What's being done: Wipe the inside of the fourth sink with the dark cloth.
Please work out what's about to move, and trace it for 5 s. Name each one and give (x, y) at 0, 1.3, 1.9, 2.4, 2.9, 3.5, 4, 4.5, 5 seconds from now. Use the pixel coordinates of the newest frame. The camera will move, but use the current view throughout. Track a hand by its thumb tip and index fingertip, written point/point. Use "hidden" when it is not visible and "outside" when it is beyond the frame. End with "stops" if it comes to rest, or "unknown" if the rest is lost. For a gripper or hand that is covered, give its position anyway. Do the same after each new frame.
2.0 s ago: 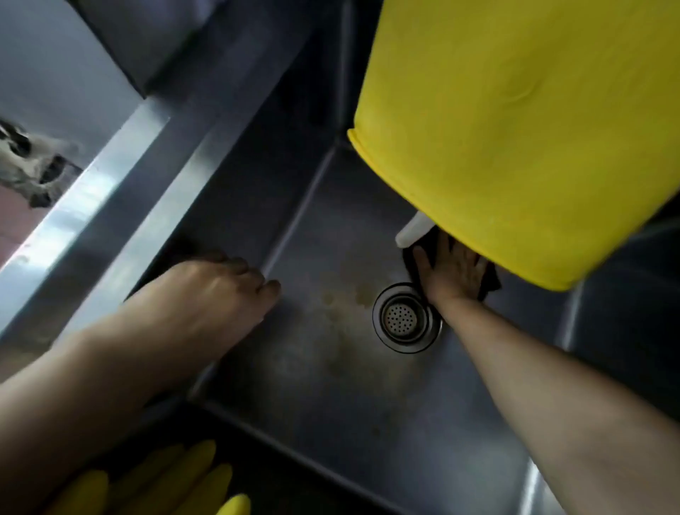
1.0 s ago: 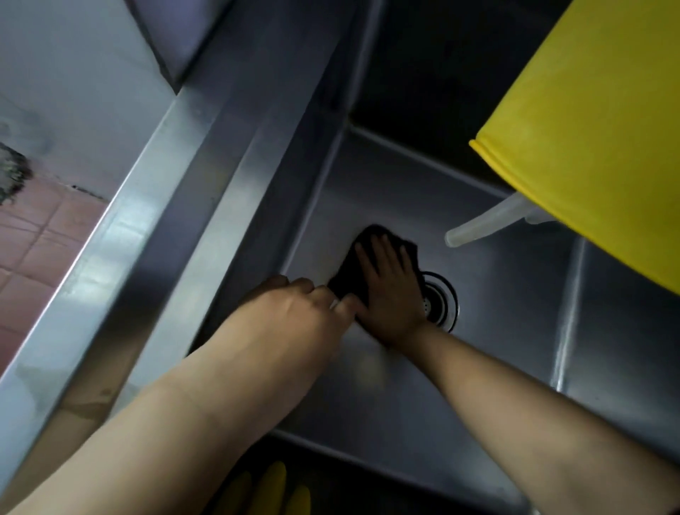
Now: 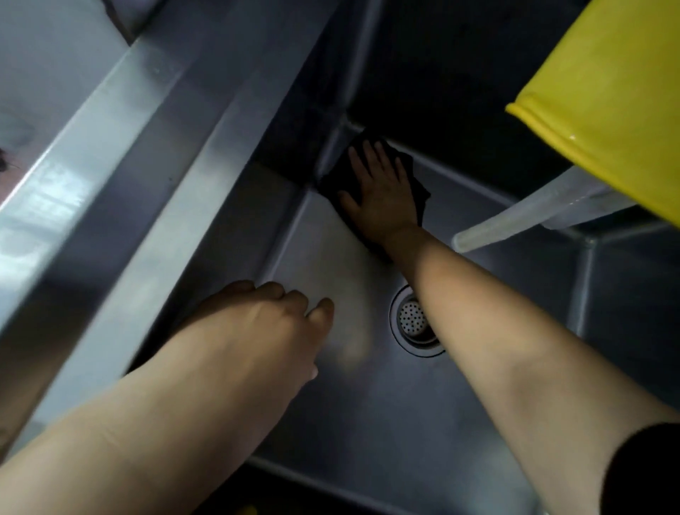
dark brown cloth: (372, 189) (367, 184) (405, 250) (379, 374) (382, 360) (456, 259) (312, 357) (448, 440) (265, 389)
left hand: (288, 405)/(308, 322) (333, 366)/(349, 302) (296, 370)/(304, 322) (342, 387)/(345, 356) (378, 413)/(421, 388) (476, 291)/(494, 255) (310, 407)/(347, 375) (441, 483)/(477, 477) (234, 436)/(291, 437)
right hand: (343, 193)/(355, 153) (336, 185)/(348, 145) (366, 248)/(391, 212) (438, 433)/(415, 366) (585, 379)/(576, 350) (589, 373)/(600, 367) (550, 397)/(549, 377) (549, 386)/(553, 362) (549, 395)/(546, 373)

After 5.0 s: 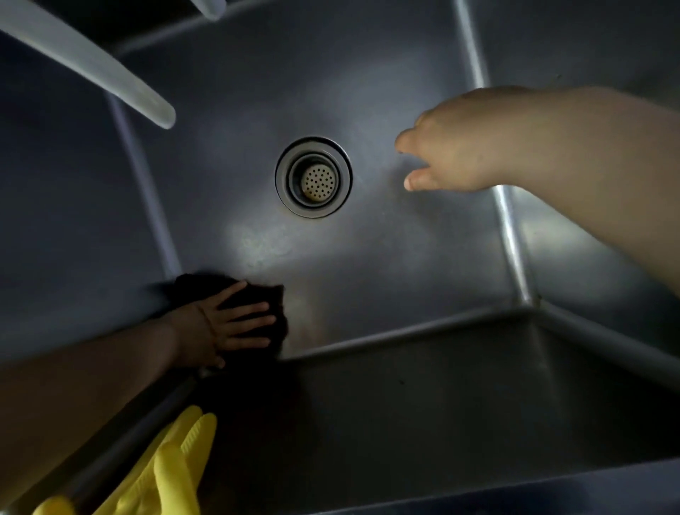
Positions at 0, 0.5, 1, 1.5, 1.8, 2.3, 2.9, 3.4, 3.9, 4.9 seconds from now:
dark brown cloth: (227, 316) (342, 236) (284, 203) (280, 211) (283, 202) (280, 199) (280, 209) (279, 210) (279, 208) (305, 250)
left hand: (230, 356)/(269, 333) (360, 263)/(374, 222) (324, 196)/(305, 192) (344, 193)/(324, 181) (358, 182)/(322, 161) (328, 227)/(304, 197) (340, 210)/(320, 165) (336, 191)/(328, 192) (322, 210)/(330, 189) (296, 291)/(313, 241)
right hand: (406, 170)/(412, 146) (404, 151)/(416, 121) (396, 152)/(402, 119) (386, 149)/(390, 117) (382, 165)/(384, 134) (346, 142)/(342, 120) (361, 150)/(313, 148) (365, 149)/(320, 149) (364, 152)/(326, 151) (367, 150)/(311, 140)

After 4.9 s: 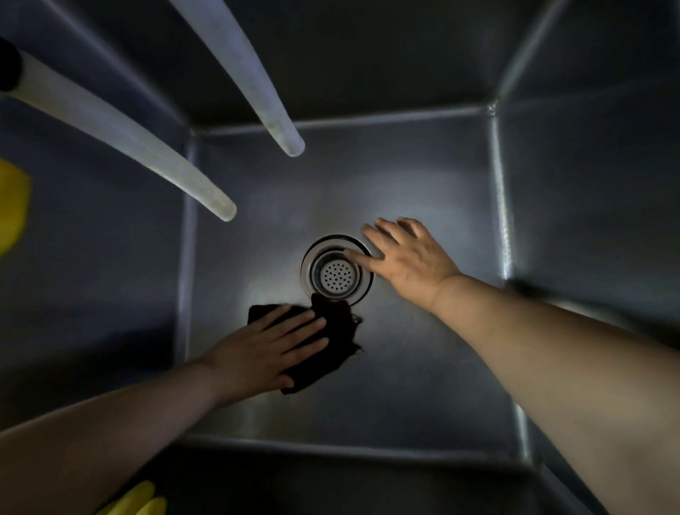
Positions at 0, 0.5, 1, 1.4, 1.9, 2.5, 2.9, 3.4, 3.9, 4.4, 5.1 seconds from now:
dark brown cloth: (310, 340) (410, 270) (273, 243) (291, 322) (320, 169) (445, 258) (449, 399) (442, 188) (464, 351) (320, 358) (241, 360)
left hand: (290, 379)/(321, 333) (407, 312)/(435, 261) (291, 275)/(288, 226) (297, 373)/(315, 309) (362, 184)/(335, 139) (465, 305)/(480, 251) (445, 451)/(483, 416) (478, 232)/(473, 172) (473, 415)/(499, 358) (354, 395)/(336, 336) (285, 333)/(235, 337)
right hand: (392, 262)/(343, 243) (449, 195)/(431, 188) (467, 185)/(451, 180) (458, 183)/(449, 178) (461, 163)/(455, 161) (464, 137)/(451, 131) (554, 203)/(507, 177) (561, 179)/(542, 179) (570, 171)/(558, 177) (556, 189)/(554, 184) (549, 202)/(555, 193)

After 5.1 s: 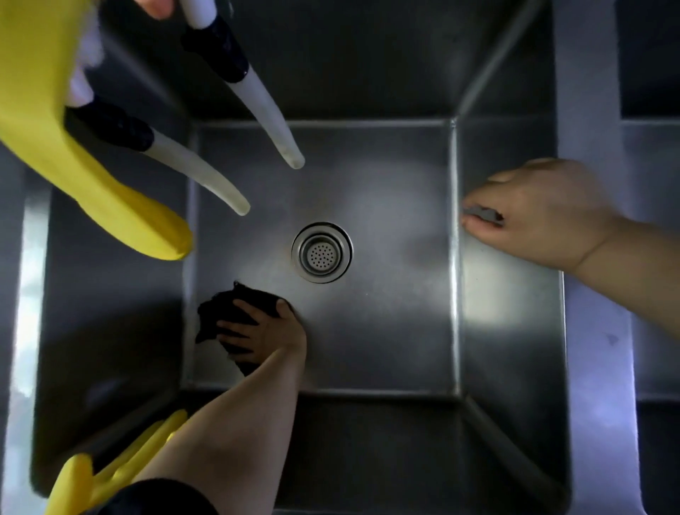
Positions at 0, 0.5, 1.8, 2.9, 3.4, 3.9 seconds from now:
dark brown cloth: (242, 323) (249, 184) (266, 250) (368, 336) (358, 376) outside
left hand: (279, 302)/(236, 304) (289, 184)/(250, 165) (302, 246)/(264, 233) (367, 348)/(381, 324) (362, 391)/(343, 292) outside/(253, 464)
right hand: (469, 216)/(475, 209) (470, 210)/(480, 214) (471, 214)/(488, 216) (472, 208)/(479, 210) (432, 334)/(404, 317) outside

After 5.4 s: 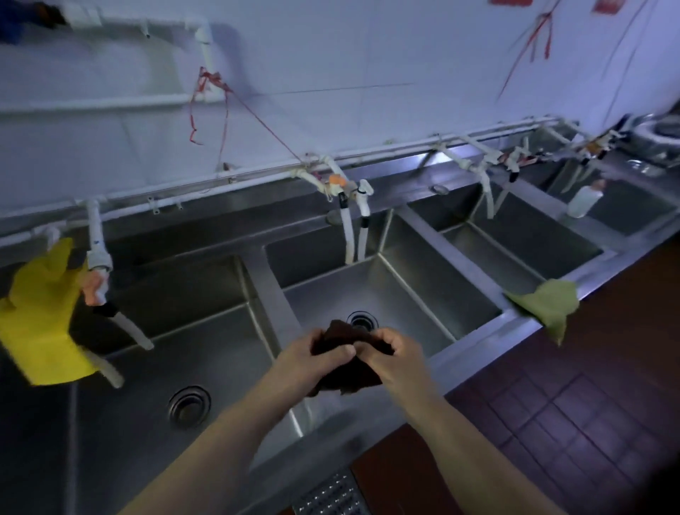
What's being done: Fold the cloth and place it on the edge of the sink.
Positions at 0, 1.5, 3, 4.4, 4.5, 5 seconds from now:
dark brown cloth: (346, 360) outside outside outside outside outside
left hand: (353, 348)/(344, 349) outside outside (659, 139)/(660, 142) (660, 135)/(664, 137) (669, 128)/(669, 129)
right hand: (352, 345)/(358, 350) outside outside outside outside outside/(679, 129)

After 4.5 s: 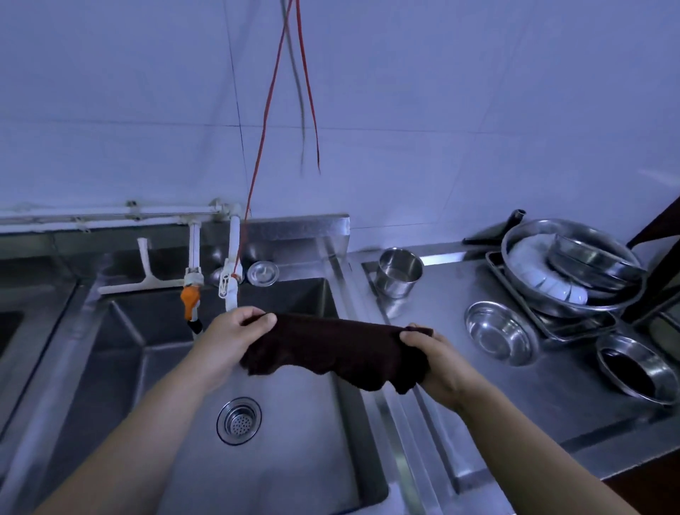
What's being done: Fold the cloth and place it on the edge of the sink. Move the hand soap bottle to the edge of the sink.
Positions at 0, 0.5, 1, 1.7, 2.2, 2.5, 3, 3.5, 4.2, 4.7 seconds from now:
dark brown cloth: (335, 350) (353, 327) (379, 335) (406, 380) (366, 337) (369, 332) (370, 357) (375, 357) (382, 359) hidden
left hand: (274, 317)/(275, 325) (309, 301)/(312, 304) (354, 323)/(362, 310) (376, 379)/(367, 369) (353, 339)/(334, 352) (356, 342)/(338, 334) (354, 372)/(330, 363) (362, 406)/(369, 395) (238, 508)/(232, 488) outside
right hand: (395, 336)/(396, 346) (374, 299)/(376, 302) (393, 313)/(383, 300) (402, 355)/(401, 363) (384, 335)/(385, 332) (389, 337)/(389, 329) (394, 358)/(388, 353) (374, 331)/(374, 335) (304, 404)/(301, 409) outside

